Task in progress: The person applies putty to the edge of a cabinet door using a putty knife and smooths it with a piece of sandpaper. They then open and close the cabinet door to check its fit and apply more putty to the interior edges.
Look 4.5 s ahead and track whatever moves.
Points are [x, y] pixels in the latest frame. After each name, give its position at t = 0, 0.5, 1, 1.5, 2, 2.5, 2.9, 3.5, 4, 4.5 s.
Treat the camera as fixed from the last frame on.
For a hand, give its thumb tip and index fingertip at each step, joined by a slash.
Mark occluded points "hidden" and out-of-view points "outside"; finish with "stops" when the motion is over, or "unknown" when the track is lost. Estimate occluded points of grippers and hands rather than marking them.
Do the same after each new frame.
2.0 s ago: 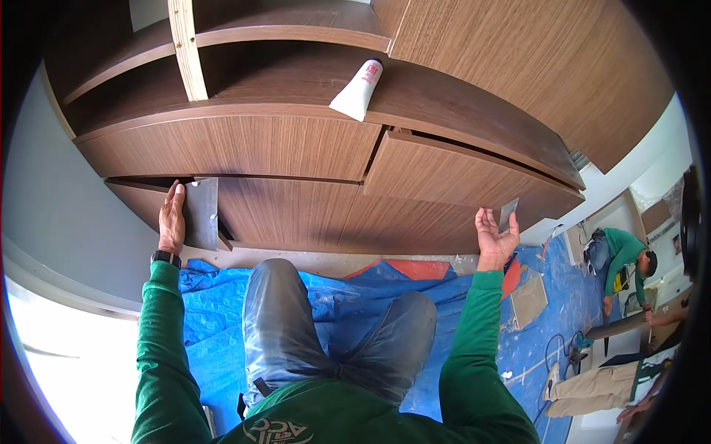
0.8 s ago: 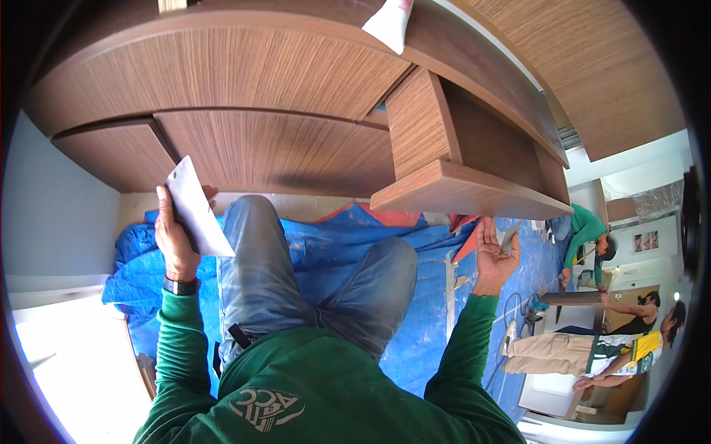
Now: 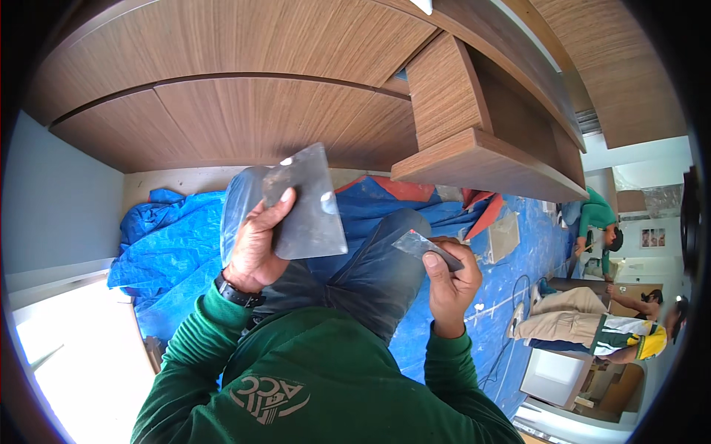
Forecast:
large metal putty plate: [304, 204] [332, 219] [346, 227] [337, 228] [344, 230] [345, 229] [337, 232] [346, 235] [329, 217] [324, 211]
small metal putty scraper: [424, 250] [402, 233] [395, 230] [404, 227] [402, 235] [389, 237] [399, 234] [379, 249] [389, 245] [400, 225]
left hand: [290, 193]/[298, 179] [327, 197]/[335, 187] [343, 208]/[346, 199] [335, 207]/[342, 196] [345, 210]/[349, 203] [346, 210]/[348, 204] [340, 211]/[344, 205] [343, 221]/[342, 219] [315, 201]/[320, 192] [309, 199]/[314, 186]
right hand: [426, 257]/[436, 245] [408, 261]/[402, 248] [402, 263]/[398, 246] [401, 253]/[401, 240] [405, 261]/[401, 247] [399, 267]/[394, 252] [402, 261]/[399, 245] [391, 275]/[386, 262] [396, 282]/[400, 256] [405, 252]/[407, 235]

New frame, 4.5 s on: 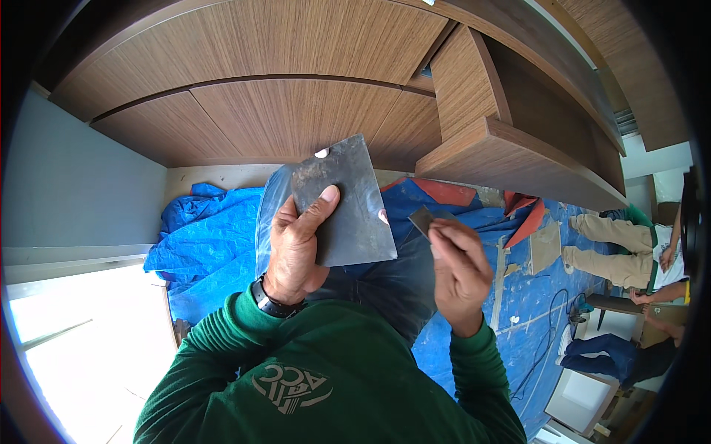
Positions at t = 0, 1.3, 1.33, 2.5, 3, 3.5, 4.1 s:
large metal putty plate: [345, 204] [331, 207] [330, 203] [321, 196] [314, 207] [316, 203] [328, 165]
small metal putty scraper: [423, 222] [395, 247] [401, 240] [420, 224] [384, 254] [398, 214] [415, 206]
left hand: [330, 192]/[338, 181] [332, 191]/[337, 185] [327, 187]/[333, 181] [309, 189]/[321, 179] [307, 203]/[321, 196] [304, 200]/[311, 190] [321, 161]/[329, 153]
right hand: [429, 251]/[429, 233] [419, 263]/[407, 254] [424, 260]/[412, 249] [427, 229]/[426, 209] [389, 233]/[368, 232] [401, 224]/[408, 210] [427, 228]/[420, 218]

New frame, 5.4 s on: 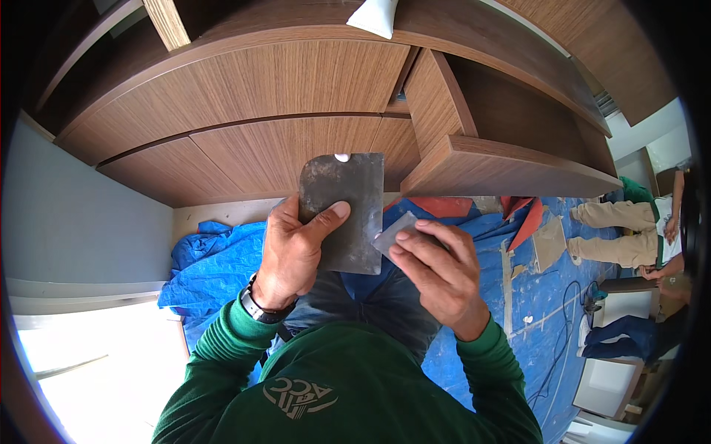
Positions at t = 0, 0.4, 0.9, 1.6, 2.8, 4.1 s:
large metal putty plate: [343, 212] [357, 221] [331, 204] [346, 204] [336, 199] [351, 171]
small metal putty scraper: [396, 235] [396, 230] [411, 254] [424, 237] [431, 235] [449, 283]
left hand: [341, 203]/[346, 194] [357, 222]/[358, 210] [330, 201]/[332, 192] [340, 199]/[345, 188] [322, 174]/[350, 205] [371, 133]/[358, 180]
right hand: [402, 268]/[396, 252] [409, 262]/[401, 244] [424, 276]/[416, 264] [437, 266]/[431, 251] [423, 261]/[423, 246] [458, 296]/[461, 291]

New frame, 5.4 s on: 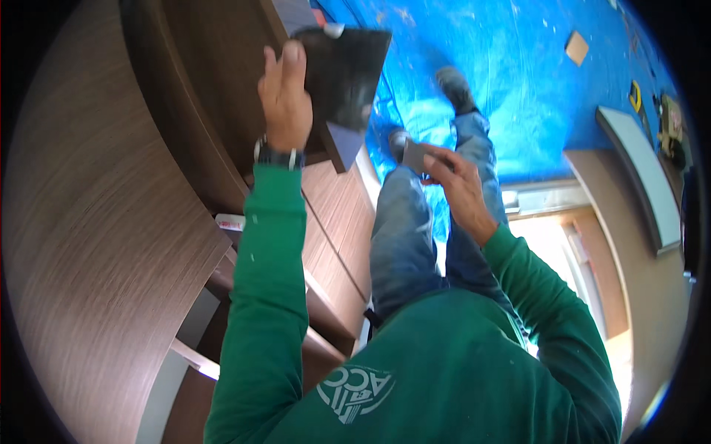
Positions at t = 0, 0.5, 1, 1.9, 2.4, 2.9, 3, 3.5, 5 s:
large metal putty plate: [339, 80] [329, 58] [346, 34] [352, 29] [348, 26] stops
small metal putty scraper: [420, 158] [400, 161] [401, 155] [389, 137] [391, 135] [387, 136] [385, 142] [385, 148] [388, 150]
left hand: [287, 56]/[305, 56] [290, 30]/[303, 28] outside/[345, 4] outside/[361, 21] outside/[355, 15] outside/[351, 8] outside/[352, 8] outside outside
right hand: [429, 157]/[421, 147] [408, 167]/[402, 159] [404, 161]/[402, 150] [387, 158]/[395, 139] [389, 156]/[397, 138] [383, 158]/[393, 139] [381, 163]/[391, 143] [381, 169]/[391, 148] [381, 172]/[394, 151]

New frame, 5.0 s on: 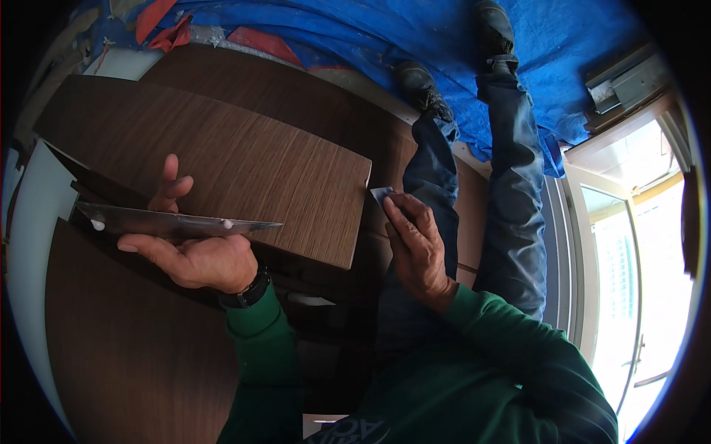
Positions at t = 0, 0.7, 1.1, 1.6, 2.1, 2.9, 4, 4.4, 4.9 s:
small metal putty scraper: [382, 196] [372, 203] [416, 180] [392, 162] [393, 194] [386, 197] [389, 169] [387, 180] [389, 176]
left hand: [124, 248]/[120, 189] [121, 248]/[130, 182] [123, 245]/[141, 183] [125, 249]/[143, 180] [125, 251]/[138, 183] [126, 249]/[127, 187] [125, 250]/[135, 183] [128, 252]/[136, 188] [126, 250]/[125, 188]
right hand: [391, 226]/[386, 201] [385, 234]/[376, 212] [420, 175]/[428, 157] [392, 154]/[393, 143] [390, 187]/[386, 170] [383, 192]/[381, 174] [386, 165]/[384, 152] [383, 173]/[380, 158] [384, 172]/[383, 158]

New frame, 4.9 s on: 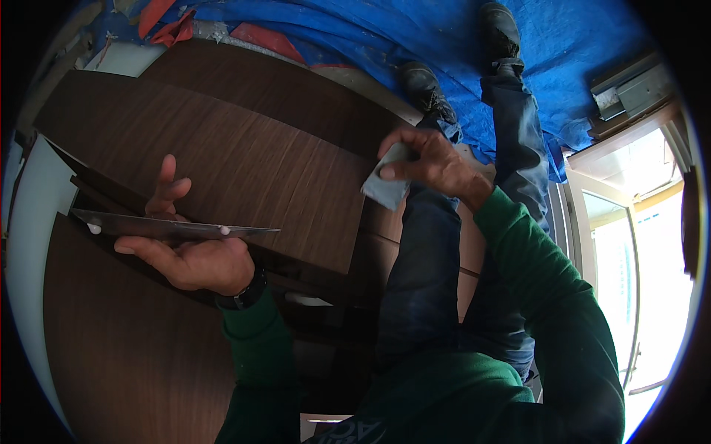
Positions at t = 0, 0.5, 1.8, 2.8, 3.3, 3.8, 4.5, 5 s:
large metal putty plate: [168, 228] [166, 230] [166, 229] [166, 227] [173, 212] [176, 200] [179, 177] [259, 322]
small metal putty scraper: [389, 179] [396, 177] [383, 203] [395, 173] [403, 209] [403, 251] [415, 282] [413, 316]
left hand: [121, 253]/[121, 188] [121, 252]/[124, 191] [121, 253]/[133, 186] [117, 255]/[115, 189] [115, 247]/[120, 182] [116, 247]/[139, 172] [117, 228]/[138, 168] [264, 329]/[190, 302]
right hand: [384, 175]/[383, 160] [397, 172]/[398, 158] [383, 195]/[381, 181] [398, 165]/[394, 153] [405, 204]/[401, 187] [407, 252]/[409, 233] [419, 284]/[421, 265] [441, 334]/[428, 295]

